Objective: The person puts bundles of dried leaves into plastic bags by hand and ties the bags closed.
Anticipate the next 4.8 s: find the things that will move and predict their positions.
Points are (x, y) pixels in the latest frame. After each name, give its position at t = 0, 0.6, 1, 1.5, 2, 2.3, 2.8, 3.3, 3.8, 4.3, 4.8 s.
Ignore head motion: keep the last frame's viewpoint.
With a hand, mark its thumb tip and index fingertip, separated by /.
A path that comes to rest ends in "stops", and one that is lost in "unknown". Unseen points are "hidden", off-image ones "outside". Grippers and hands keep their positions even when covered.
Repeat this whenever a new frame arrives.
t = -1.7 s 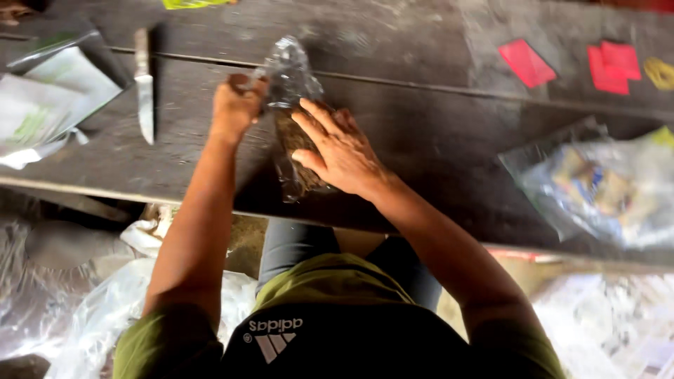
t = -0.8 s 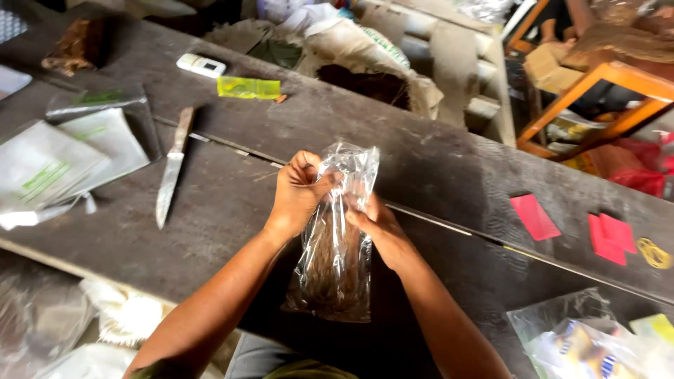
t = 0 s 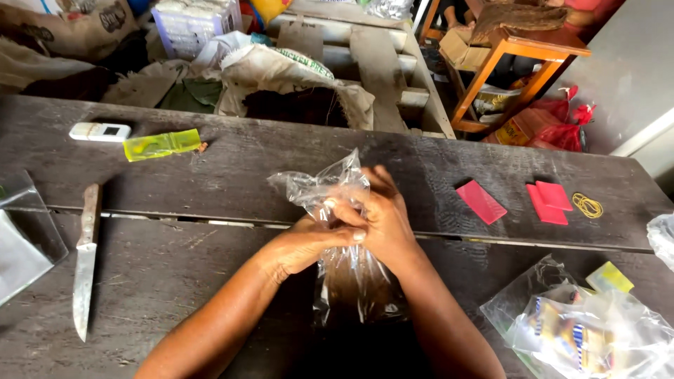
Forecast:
clear plastic bag of dried leaves: (353, 263) (350, 295) (337, 264) (338, 260) (330, 275) (334, 272) (341, 288) (360, 350) (347, 373) (334, 378) (364, 363)
left hand: (362, 239)/(364, 223) (382, 253)/(387, 255) (337, 229)/(357, 230) (341, 226)/(358, 229) (339, 225)/(353, 238) (345, 227)/(351, 234) (348, 234)/(352, 235) (408, 316)/(404, 316) (400, 310)/(377, 325) (397, 337)/(394, 342) (416, 307)/(399, 340)
right hand: (327, 209)/(328, 196) (393, 165)/(390, 157) (307, 300)/(309, 255) (303, 306)/(312, 255) (319, 294)/(323, 251) (316, 301)/(325, 253) (349, 266)/(342, 254) (387, 236)/(375, 246) (475, 222)/(474, 224) outside/(354, 289) (444, 300)/(437, 313)

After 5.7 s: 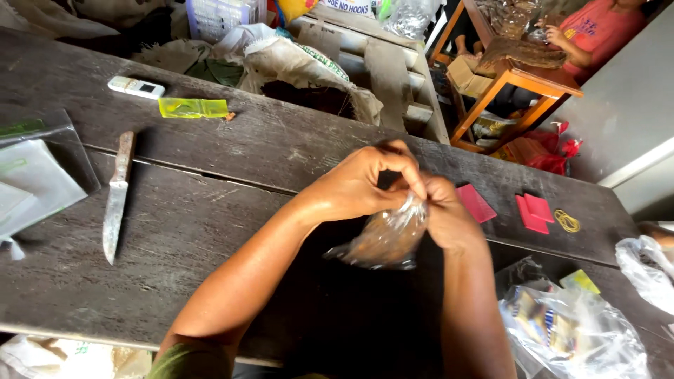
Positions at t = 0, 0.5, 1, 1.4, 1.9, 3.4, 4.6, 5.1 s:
clear plastic bag of dried leaves: (384, 237) (406, 221) (387, 187) (382, 182) (387, 198) (386, 207) (363, 150) (177, 244)
left hand: (415, 201)/(422, 194) (416, 163)/(418, 157) (387, 139)/(396, 127) (391, 137)/(391, 118) (402, 145)/(402, 134) (420, 177)/(418, 116) (368, 142)/(359, 130) (168, 266)/(164, 293)
right hand: (403, 193)/(403, 190) (437, 163)/(431, 156) (407, 165)/(409, 160) (397, 148)/(401, 141) (405, 153)/(406, 147) (447, 164)/(442, 156) (363, 163)/(365, 140) (324, 163)/(317, 159)

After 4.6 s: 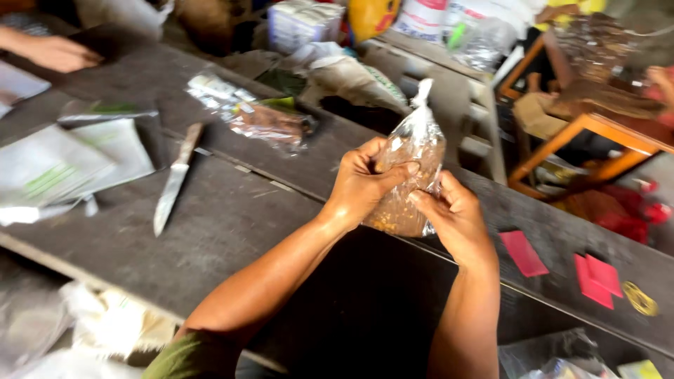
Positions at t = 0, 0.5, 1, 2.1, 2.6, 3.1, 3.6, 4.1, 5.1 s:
clear plastic bag of dried leaves: (409, 179) (214, 236) outside hidden hidden hidden hidden hidden hidden
clear plastic bag of dried leaves: (263, 119) (263, 119) (263, 119) (263, 119) (268, 124) (340, 253) (353, 273) (352, 273) (382, 264)
left hand: (415, 171)/(408, 158) (202, 255)/(193, 280) outside unknown
right hand: (406, 192)/(412, 169) (366, 184)/(360, 179) (354, 201)/(350, 192) (307, 169)/(311, 155) (281, 145)/(287, 120) (338, 281)/(359, 235) (327, 305)/(332, 259) (327, 304)/(330, 262) (397, 225)/(401, 216)

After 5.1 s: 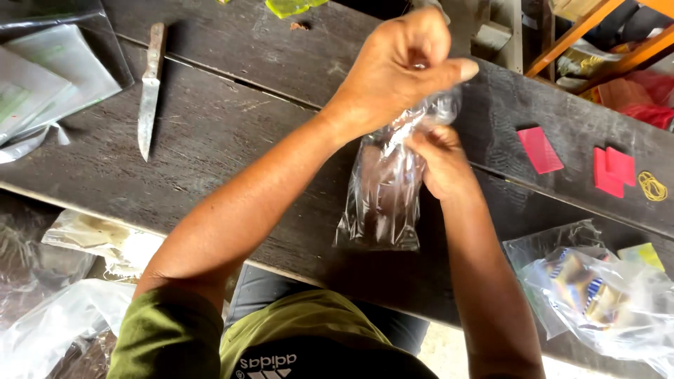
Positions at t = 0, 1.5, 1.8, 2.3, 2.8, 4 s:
clear plastic bag of dried leaves: (388, 179) (373, 178) (368, 174) (365, 176) (366, 182) (395, 212)
left hand: (472, 65)/(425, 70) (388, 121)/(377, 138) (396, 146)/(387, 144) (390, 147)/(389, 138) (386, 141)/(375, 140) (428, 145)/(432, 145)
right hand: (404, 136)/(408, 124) (349, 209)/(360, 170) (346, 208)/(359, 168) (346, 209)/(357, 169) (348, 211)/(358, 174) (391, 190)/(415, 138)

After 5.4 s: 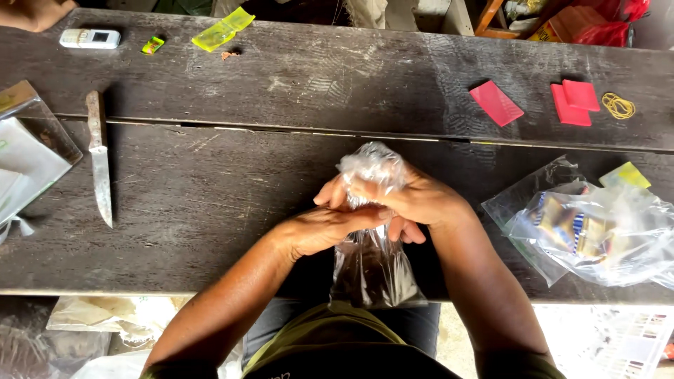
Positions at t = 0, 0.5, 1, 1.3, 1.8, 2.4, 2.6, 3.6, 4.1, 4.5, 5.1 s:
clear plastic bag of dried leaves: (373, 253) (351, 268) (298, 281) (341, 242) (489, 118) (410, 207) (363, 218) (361, 157) (357, 171) (354, 184) (348, 186)
left hand: (392, 221)/(414, 238) (381, 223)/(376, 252) (370, 254)/(344, 283) (383, 180)/(387, 212) (490, 98)/(509, 93) (367, 154)/(375, 146) (361, 173)/(365, 170) (354, 143)/(359, 131) (353, 157)/(346, 115) (358, 162)/(364, 120) (359, 157)/(341, 101)
right hand: (349, 183)/(331, 205) (374, 203)/(351, 172) (404, 243)/(340, 207) (425, 194)/(419, 197) (472, 167)/(457, 178) (379, 139)/(375, 140) (371, 159)/(362, 157) (360, 151)/(360, 145) (367, 160)/(364, 154) (361, 167)/(358, 161) (367, 153)/(362, 153)

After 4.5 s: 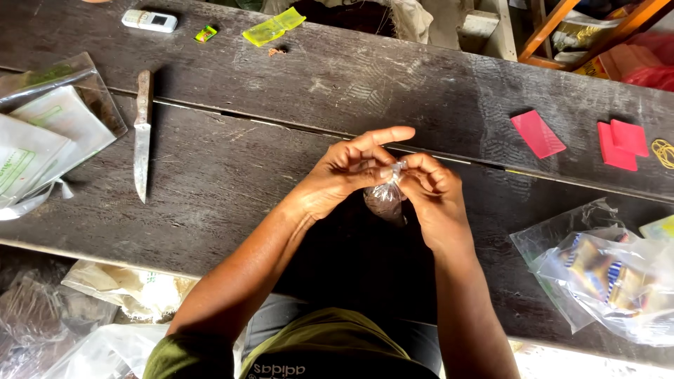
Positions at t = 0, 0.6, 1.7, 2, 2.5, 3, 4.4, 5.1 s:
clear plastic bag of dried leaves: (385, 196) (379, 197) (389, 205) (383, 205) (349, 195) (360, 178) (367, 214) (223, 228)
left hand: (395, 175)/(406, 134) (396, 169)/(384, 112) (373, 216)/(376, 209) (371, 209)/(376, 184) (349, 168)/(333, 159) (344, 163)/(340, 155) (357, 193)/(368, 184) (231, 250)/(217, 218)
right hand: (394, 179)/(392, 173) (404, 166)/(398, 166) (455, 154)/(449, 147) (444, 141)/(444, 140) (356, 187)/(357, 180) (370, 158)/(362, 158) (372, 178)/(362, 170) (402, 164)/(375, 156)

